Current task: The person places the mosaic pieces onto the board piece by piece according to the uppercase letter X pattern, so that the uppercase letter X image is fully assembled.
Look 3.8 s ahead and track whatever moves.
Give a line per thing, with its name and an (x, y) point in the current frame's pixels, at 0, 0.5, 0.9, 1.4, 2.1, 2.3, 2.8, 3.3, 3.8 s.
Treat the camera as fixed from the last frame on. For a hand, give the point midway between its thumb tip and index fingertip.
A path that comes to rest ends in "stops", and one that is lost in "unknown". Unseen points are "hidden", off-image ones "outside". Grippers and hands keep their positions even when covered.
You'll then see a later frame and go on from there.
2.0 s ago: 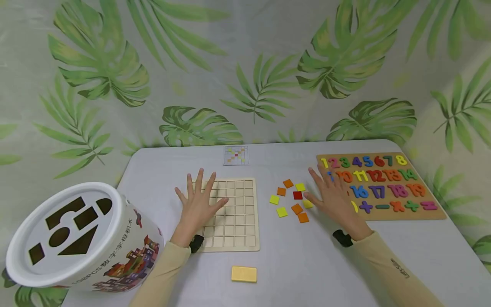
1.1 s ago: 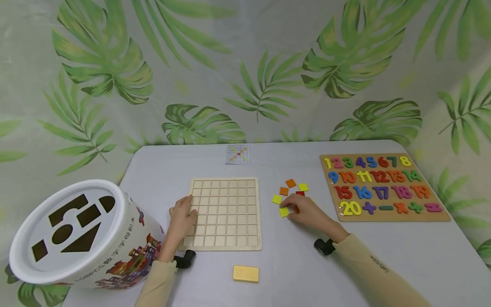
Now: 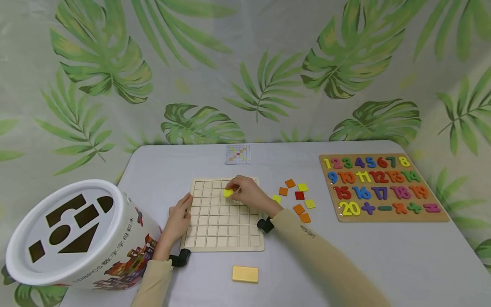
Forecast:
yellow square tile: (228, 193) (208, 192) stops
orange square tile: (283, 191) (283, 191) (283, 191) (283, 191) (283, 191) (283, 190) (254, 189) (243, 191) (243, 191)
right hand: (232, 194) (212, 192) (211, 191) (265, 182) (285, 192) (284, 191) (256, 190) (247, 190) (263, 185)

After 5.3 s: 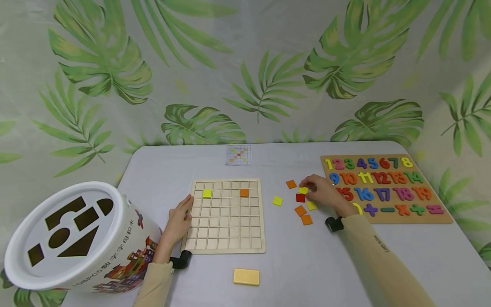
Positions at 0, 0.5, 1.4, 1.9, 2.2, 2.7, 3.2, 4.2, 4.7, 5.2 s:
yellow square tile: (304, 189) (269, 186) (216, 202) stops
orange square tile: (292, 184) (292, 184) (292, 184) (292, 184) (292, 184) (292, 185) (282, 184) (235, 200) stops
right hand: (305, 190) (271, 187) (220, 202) (241, 194) (278, 184) (293, 185) (284, 186) (239, 200) (288, 190) (302, 197)

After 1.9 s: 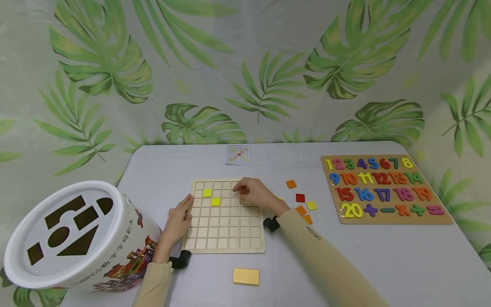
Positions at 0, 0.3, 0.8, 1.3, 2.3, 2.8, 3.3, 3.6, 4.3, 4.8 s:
orange square tile: (292, 184) (292, 184) (292, 185) (283, 184) (235, 200) stops
red square tile: (300, 198) (300, 198) (300, 198) (300, 198) (300, 198) (300, 197) (301, 197) (292, 195) (230, 208) (225, 210)
right hand: (241, 194) (278, 184) (293, 185) (284, 185) (239, 200) (288, 190) (302, 197) (293, 195) (232, 208) (227, 211)

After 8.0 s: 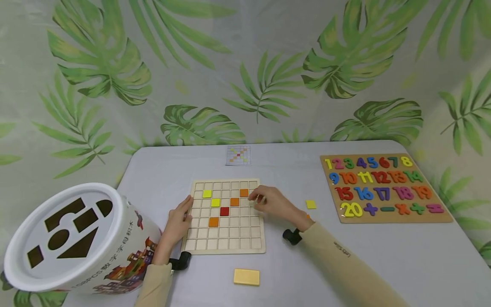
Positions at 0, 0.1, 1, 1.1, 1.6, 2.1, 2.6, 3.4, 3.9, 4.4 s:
yellow square tile: hidden hidden (257, 209) (248, 214) (234, 221) stops
orange square tile: (306, 219) (306, 219) (306, 219) (306, 219) (306, 219) (306, 219) (306, 219) (251, 218) (207, 229) (202, 232)
right hand: (255, 203) (268, 200) (259, 210) (251, 215) (238, 221) (265, 213) (307, 219) (254, 219) (212, 229) (206, 234)

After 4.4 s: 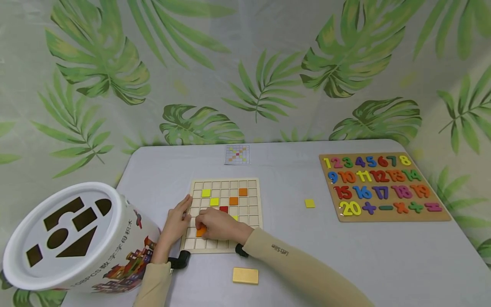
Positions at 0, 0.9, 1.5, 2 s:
yellow square tile: (310, 203) (310, 203) (303, 203) (249, 227)
right hand: (205, 233) (308, 202) (302, 204) (251, 227)

